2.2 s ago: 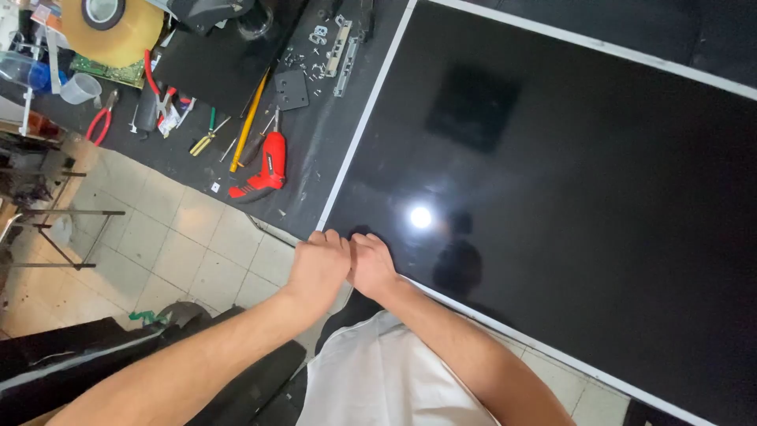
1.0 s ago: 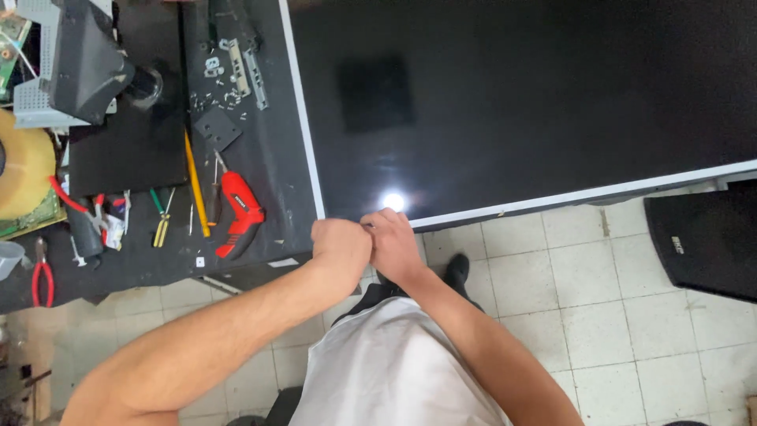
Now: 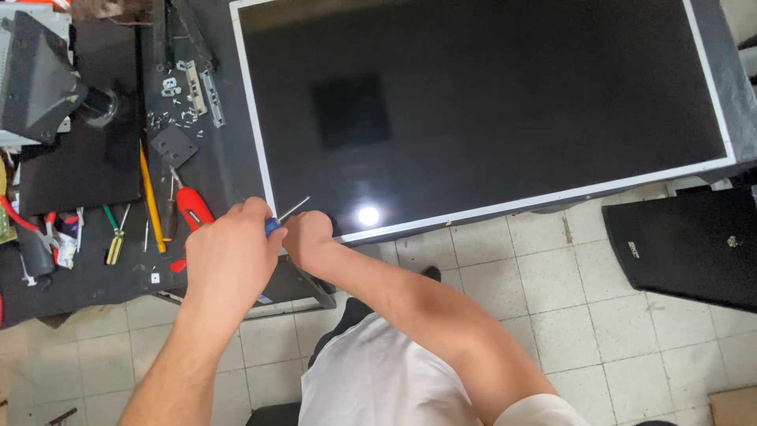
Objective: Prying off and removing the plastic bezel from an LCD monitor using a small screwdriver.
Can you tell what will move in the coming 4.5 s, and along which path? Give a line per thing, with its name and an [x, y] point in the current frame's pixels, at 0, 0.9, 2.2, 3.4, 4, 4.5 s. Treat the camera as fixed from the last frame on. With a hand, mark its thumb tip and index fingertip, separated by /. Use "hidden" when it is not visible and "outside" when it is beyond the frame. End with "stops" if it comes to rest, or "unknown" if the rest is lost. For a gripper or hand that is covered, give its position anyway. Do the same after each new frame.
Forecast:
blue and yellow screwdriver: [274, 224] [281, 253] hidden hidden [378, 209] [457, 221]
left hand: [275, 235]/[262, 223] [277, 263]/[272, 259] [300, 261]/[305, 264] [299, 248]/[299, 250] [356, 223]/[359, 223] [434, 224]/[432, 228]
right hand: [308, 241]/[307, 249] [319, 247]/[313, 242] [309, 247]/[319, 247] [317, 244]/[327, 252] [329, 248]/[336, 252] [443, 235]/[443, 236]

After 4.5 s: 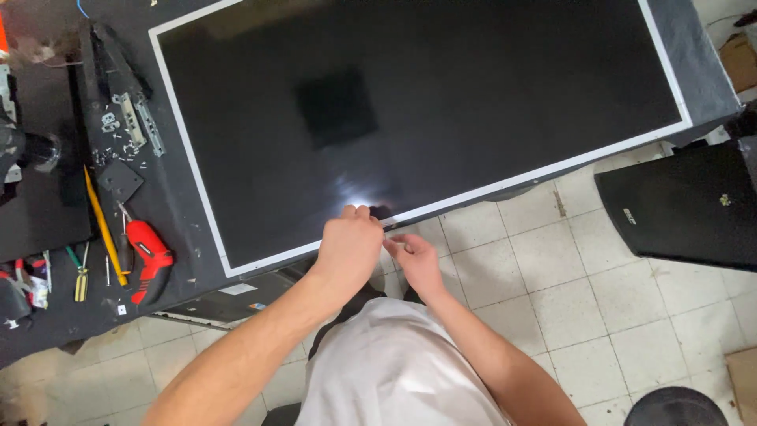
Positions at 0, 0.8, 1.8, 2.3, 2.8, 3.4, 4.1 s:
left hand: [363, 236]/[361, 240] [375, 239]/[371, 243] [387, 240]/[386, 244] [387, 235]/[385, 241] [383, 234]/[386, 236] [385, 233]/[382, 227] [391, 236]/[385, 230]
right hand: [387, 241]/[391, 240] [389, 229]/[387, 230] [399, 231]/[404, 234] [401, 229]/[408, 235] [404, 223]/[418, 238] [401, 226]/[415, 236] [396, 225]/[417, 236]

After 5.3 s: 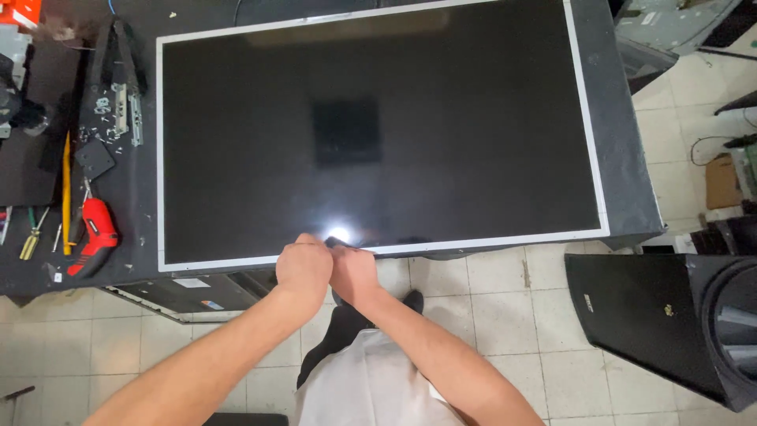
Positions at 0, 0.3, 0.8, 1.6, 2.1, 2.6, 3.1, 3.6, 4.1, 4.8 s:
blue and yellow screwdriver: hidden [320, 258] hidden hidden hidden hidden hidden [426, 248] stops
left hand: [309, 267]/[310, 263] [284, 265]/[291, 272] [405, 256]/[406, 258] [410, 256]/[410, 259] [411, 257]/[410, 262] [428, 263]/[431, 269] [421, 268]/[428, 260] [431, 272]/[433, 230] [431, 250]/[419, 257] [418, 254]/[412, 263]
right hand: [333, 264]/[336, 270] [321, 258]/[328, 264] [401, 280]/[400, 284] [427, 259]/[432, 250] [427, 256]/[428, 249] [428, 258]/[425, 257] [430, 255]/[431, 257] [425, 256]/[426, 266] [440, 245]/[436, 226] [416, 247]/[414, 242]

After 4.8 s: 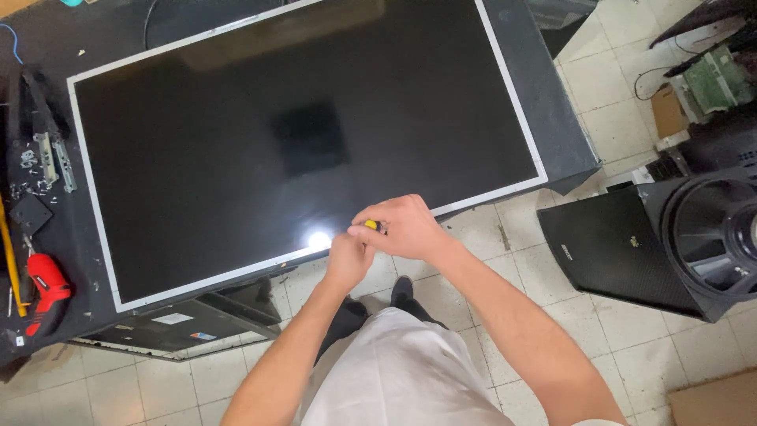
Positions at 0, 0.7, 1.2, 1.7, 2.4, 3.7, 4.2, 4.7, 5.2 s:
blue and yellow screwdriver: [371, 226] [372, 229] [368, 230] [352, 228] [334, 183] [524, 170] [534, 179] [559, 172] [551, 172]
left hand: [371, 238]/[368, 248] [374, 243]/[373, 249] [374, 235]/[368, 238] [375, 231]/[373, 229] [369, 190]/[373, 189] [520, 185]/[513, 196] [513, 195]/[509, 200] [533, 189]/[522, 195] [540, 185]/[532, 186]
right hand: [351, 230]/[351, 226] [354, 231]/[353, 228] [352, 234]/[350, 229] [384, 237]/[383, 227] [388, 211]/[386, 216] [555, 156]/[570, 166] [556, 182]/[571, 177] [559, 171]/[557, 168] [548, 172]/[545, 170]

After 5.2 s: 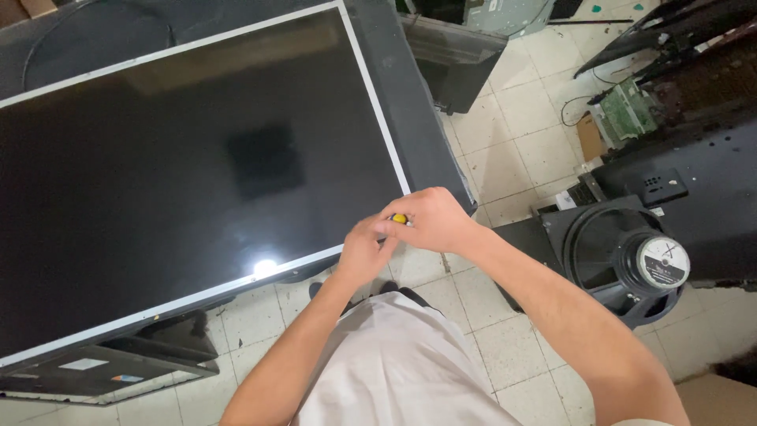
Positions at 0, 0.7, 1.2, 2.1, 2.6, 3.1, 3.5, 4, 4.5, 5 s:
blue and yellow screwdriver: [399, 220] [393, 225] [397, 224] [349, 215] outside outside outside outside outside outside
left hand: [400, 230]/[394, 230] [400, 234]/[392, 224] [389, 231]/[383, 247] [378, 223]/[376, 219] [275, 9]/[277, 15] outside outside outside/[321, 0] outside outside
right hand: [377, 226]/[381, 222] [375, 230]/[371, 225] [379, 225]/[374, 221] [386, 230]/[386, 227] [391, 109]/[386, 127] outside outside outside outside outside

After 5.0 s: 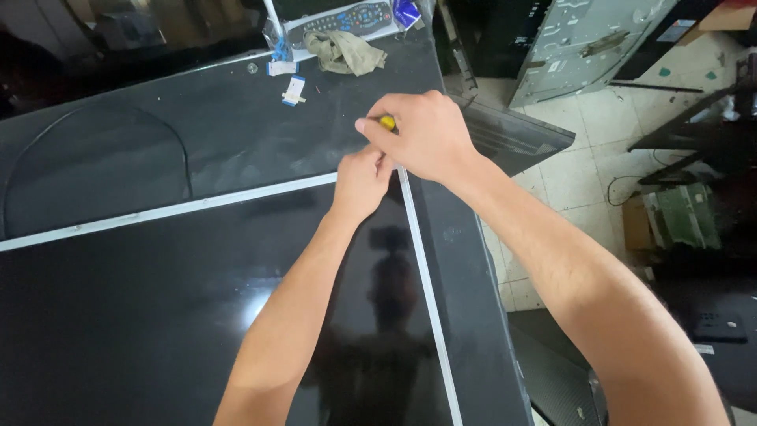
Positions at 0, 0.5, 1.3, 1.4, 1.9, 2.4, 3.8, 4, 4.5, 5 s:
blue and yellow screwdriver: [387, 127] [389, 134] [350, 135] [340, 137] [126, 184] [165, 165] [155, 180] [152, 180] [144, 179] [161, 181]
left hand: [390, 155]/[385, 165] [396, 143]/[383, 162] [381, 152]/[368, 158] [374, 153]/[362, 159] [170, 190]/[166, 186] [183, 188]/[182, 186] [195, 198]/[188, 215] [191, 200]/[186, 217] [190, 198]/[188, 214] [187, 200]/[187, 200]
right hand: [367, 119]/[375, 121] [367, 106]/[377, 114] [399, 148]/[394, 139] [382, 165]/[385, 153] [329, 150]/[318, 158] [114, 162]/[151, 187] [97, 192]/[159, 197] [129, 190]/[157, 197] [98, 208]/[109, 179] [121, 177]/[132, 166]

